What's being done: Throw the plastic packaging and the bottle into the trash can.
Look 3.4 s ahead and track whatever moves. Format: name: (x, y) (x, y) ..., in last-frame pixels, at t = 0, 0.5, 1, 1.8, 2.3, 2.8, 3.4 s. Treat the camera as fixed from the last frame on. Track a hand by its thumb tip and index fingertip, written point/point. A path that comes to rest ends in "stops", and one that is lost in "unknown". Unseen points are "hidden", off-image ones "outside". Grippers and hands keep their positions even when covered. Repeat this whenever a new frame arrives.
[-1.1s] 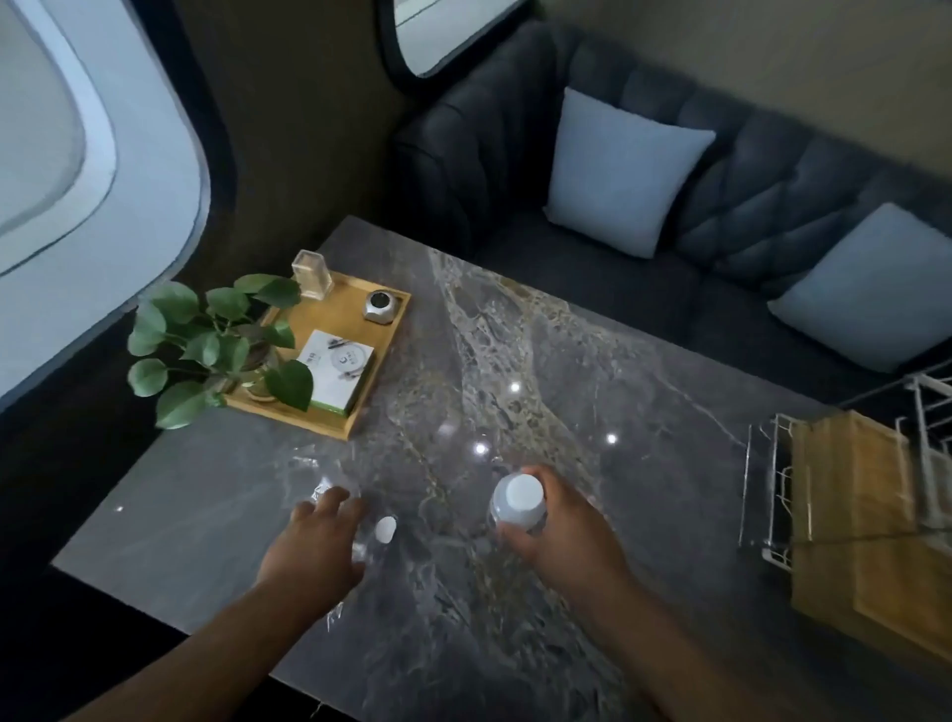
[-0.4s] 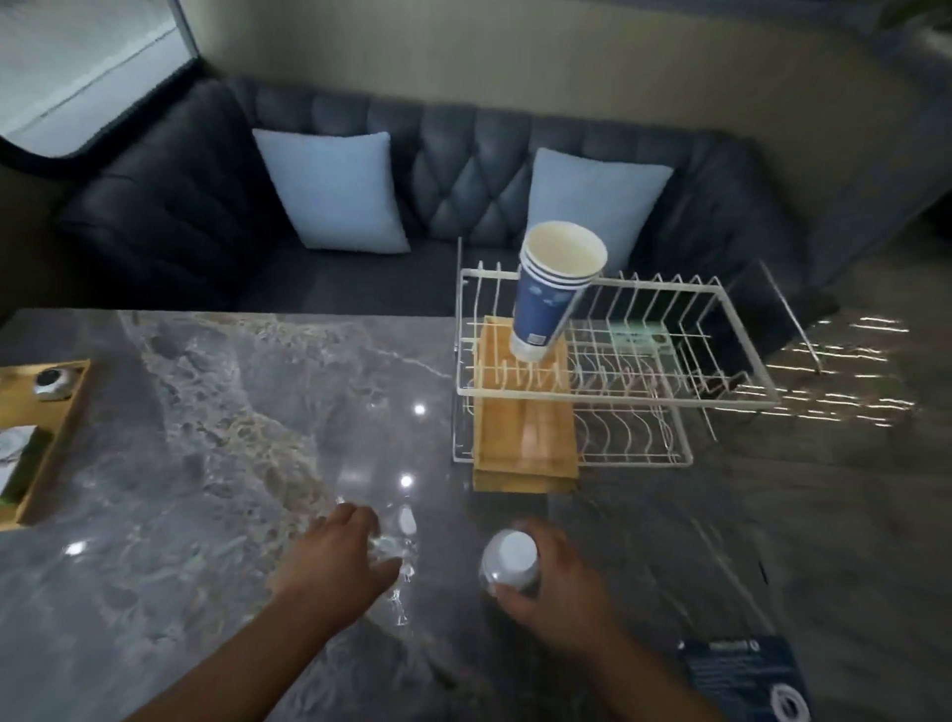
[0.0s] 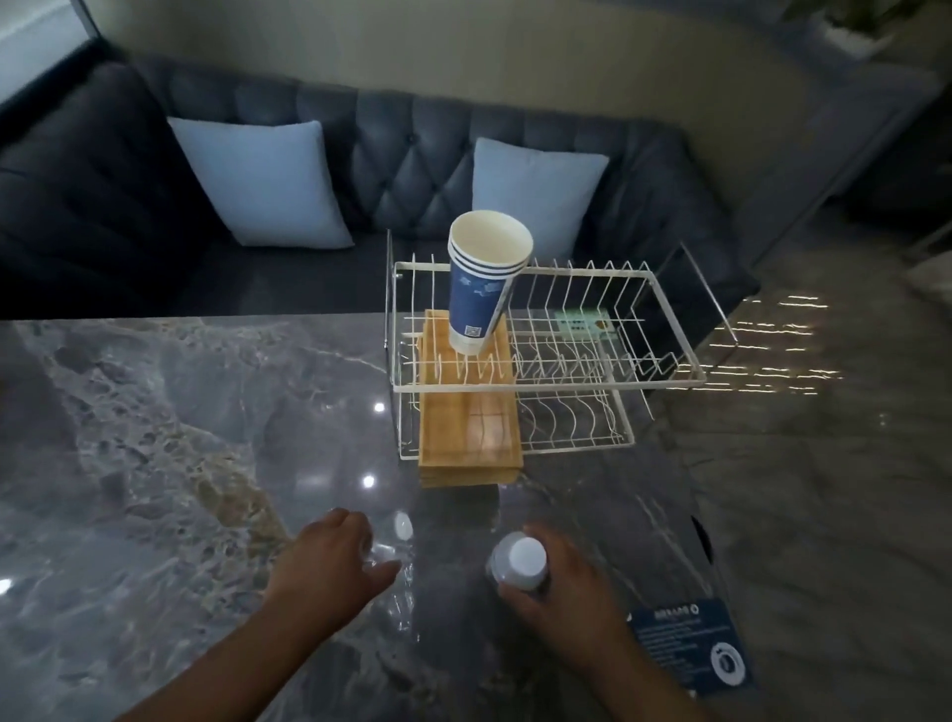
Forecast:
clear plastic packaging: (390, 560) (456, 576) (576, 573) (789, 507) (738, 542) (702, 547) (697, 531)
small plastic bottle with white cap: (518, 563) (569, 587) (673, 581) (830, 536) (760, 558) (728, 562) hidden
left hand: (403, 562)/(370, 552) (456, 580)/(432, 556) (580, 569)/(555, 543) (785, 512)/(756, 486) (737, 540)/(723, 514) (696, 550)/(697, 525) (692, 551)/(684, 526)
right hand: (503, 590)/(523, 525) (546, 610)/(566, 552) (657, 603)/(682, 550) (820, 548)/(844, 528) (751, 565)/(771, 557) (716, 561)/(735, 564) (717, 571)/(726, 571)

